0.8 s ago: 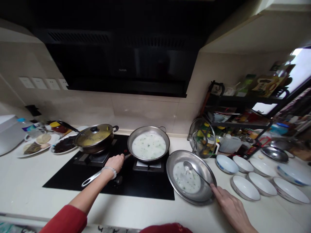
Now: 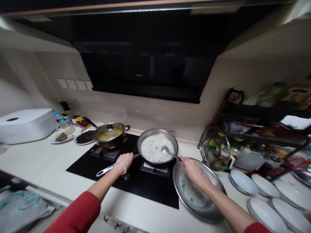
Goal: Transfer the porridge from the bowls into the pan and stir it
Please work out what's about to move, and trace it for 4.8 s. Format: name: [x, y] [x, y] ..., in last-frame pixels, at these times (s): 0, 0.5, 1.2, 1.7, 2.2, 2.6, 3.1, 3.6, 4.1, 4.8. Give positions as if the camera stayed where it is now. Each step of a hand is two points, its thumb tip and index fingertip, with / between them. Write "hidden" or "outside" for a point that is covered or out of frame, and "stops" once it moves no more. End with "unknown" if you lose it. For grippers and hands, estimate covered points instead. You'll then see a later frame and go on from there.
metal ladle: [172, 155] [170, 155] [173, 155] [174, 156] [174, 155] [176, 157] [204, 186] [201, 169] [175, 151] [173, 154]
left hand: [129, 158]/[132, 157] [130, 160]/[131, 157] [129, 158]/[132, 157] [128, 159]/[131, 157] [128, 161]/[131, 157] [128, 165]/[132, 157] stops
right hand: [182, 162]/[180, 161] [181, 158]/[180, 160] [184, 159]/[184, 161] [185, 158]/[185, 161] [185, 159]/[185, 162] [189, 163]/[189, 165] [222, 200]/[219, 200] [215, 191]/[214, 185] [182, 159]/[181, 159] [183, 160]/[182, 161]

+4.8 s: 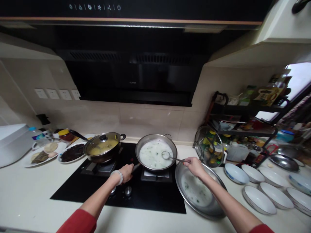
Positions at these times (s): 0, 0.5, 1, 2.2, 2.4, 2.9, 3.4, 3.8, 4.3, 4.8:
metal ladle: [174, 159] [178, 160] [208, 180] [171, 154] [167, 155] [169, 157] [173, 160] [188, 163] [210, 188] [185, 163]
right hand: [184, 162]/[183, 164] [191, 165]/[190, 167] [224, 189]/[222, 190] [180, 161]/[177, 159] [174, 161]/[173, 160] [179, 161]/[179, 164] [184, 164]/[183, 167] [203, 170]/[201, 170] [230, 207]/[222, 202] [200, 174]/[197, 170]

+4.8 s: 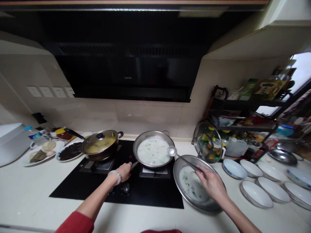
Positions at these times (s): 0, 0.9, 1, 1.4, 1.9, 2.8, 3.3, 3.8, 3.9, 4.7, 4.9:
metal ladle: [183, 159] [170, 158] [170, 158] [171, 159] [183, 161] [204, 172] [167, 154] [165, 158] [166, 159] stops
right hand: [198, 171]/[195, 167] [180, 162]/[179, 164] [181, 162]/[179, 164] [181, 163]/[181, 164] [198, 168]/[196, 168] [220, 188]/[218, 185] [176, 162]/[174, 160] [176, 161]/[175, 164] stops

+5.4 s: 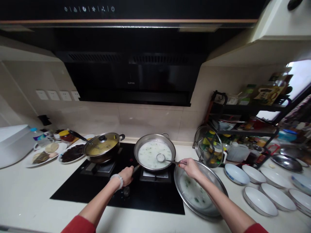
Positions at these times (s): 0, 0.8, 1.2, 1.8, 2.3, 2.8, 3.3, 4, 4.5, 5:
metal ladle: [170, 161] [198, 174] [209, 188] [176, 156] [167, 141] [169, 142] [168, 141] [172, 146] [171, 154] [172, 157]
right hand: [180, 165]/[180, 167] [215, 183]/[212, 183] [232, 210]/[220, 202] [188, 165]/[185, 162] [177, 147]/[172, 145] [182, 150]/[177, 148] [179, 150]/[174, 147] [182, 153]/[178, 151] [180, 157]/[180, 159] [185, 160]/[184, 163]

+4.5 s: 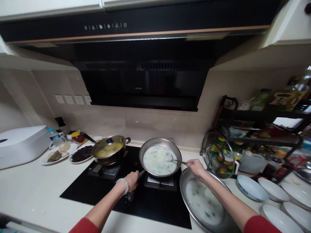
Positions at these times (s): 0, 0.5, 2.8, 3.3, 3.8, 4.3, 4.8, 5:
metal ladle: [177, 161] [178, 164] hidden [176, 165] [180, 166] [207, 179] [218, 202] [217, 202]
right hand: [187, 164]/[186, 167] [191, 168]/[191, 171] unknown

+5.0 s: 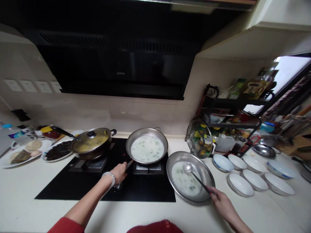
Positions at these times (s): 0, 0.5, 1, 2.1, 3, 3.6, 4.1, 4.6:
metal ladle: [197, 178] [180, 151] hidden [164, 154] [195, 176] [169, 152] [161, 154] [163, 155]
right hand: [212, 194]/[205, 186] [192, 162]/[188, 157] unknown

